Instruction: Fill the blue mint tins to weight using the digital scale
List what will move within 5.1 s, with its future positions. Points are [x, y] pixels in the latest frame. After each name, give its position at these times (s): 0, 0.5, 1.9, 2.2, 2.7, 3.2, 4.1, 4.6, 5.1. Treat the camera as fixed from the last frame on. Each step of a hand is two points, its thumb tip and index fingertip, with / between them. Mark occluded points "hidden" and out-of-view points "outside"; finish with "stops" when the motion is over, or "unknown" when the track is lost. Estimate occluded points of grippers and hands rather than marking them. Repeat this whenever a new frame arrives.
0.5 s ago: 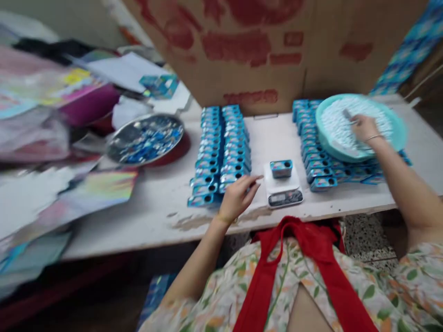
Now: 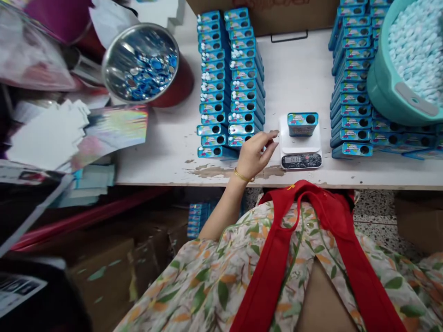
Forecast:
handful of white mints: hidden [399, 83] hidden hidden [338, 143] hidden hidden hidden [377, 91]
left hand: [276, 143]/[278, 137] [283, 140]/[284, 134] [280, 142]/[282, 138] [279, 143]/[281, 141] [307, 151]/[315, 144] [312, 135]/[316, 129] [273, 141]/[275, 139] [274, 151]/[276, 148] [279, 150]/[282, 147]

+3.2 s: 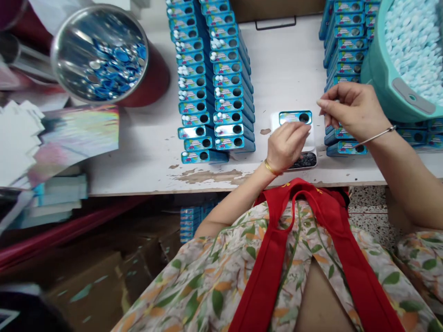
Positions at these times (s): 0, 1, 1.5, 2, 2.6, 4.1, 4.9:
handful of white mints: hidden hidden hidden [377, 87] hidden [321, 183] [320, 179]
left hand: [307, 135]/[311, 128] [265, 143]/[268, 140] [268, 152]/[270, 149] [273, 152]/[275, 148] [273, 153]/[276, 150] [297, 156]/[296, 156] [296, 159]/[293, 158]

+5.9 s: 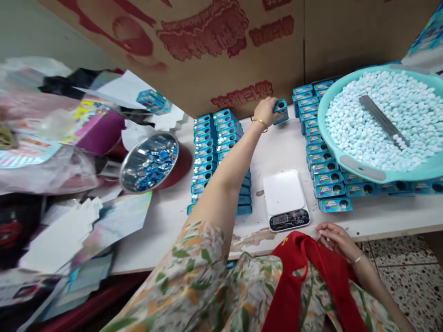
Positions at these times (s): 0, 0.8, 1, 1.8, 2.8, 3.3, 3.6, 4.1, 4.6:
blue mint tin: [242, 209] [234, 212] [235, 215] [268, 190] stops
handful of white mints: hidden [326, 233] [323, 232] hidden [282, 179] hidden hidden hidden hidden
left hand: [277, 115]/[279, 104] [237, 222]/[234, 214] [239, 217]/[236, 217] [255, 203]/[256, 192] [259, 213]/[261, 200] [289, 202]/[287, 183] [290, 222]/[296, 209] [309, 226]/[320, 222] [308, 219]/[308, 219]
right hand: [321, 232]/[317, 231] [320, 225]/[317, 223] [320, 237]/[319, 225] [311, 246]/[314, 244] [277, 181]/[279, 177] unknown

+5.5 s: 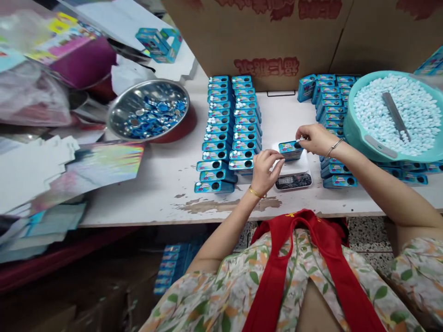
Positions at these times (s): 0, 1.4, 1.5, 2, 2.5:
left hand: [284, 160]/[283, 160] [278, 169]/[279, 172] stops
right hand: [302, 142]/[295, 142] [291, 142]/[289, 141] [294, 141]/[290, 140] [288, 140]/[287, 134] [291, 134]/[294, 132]

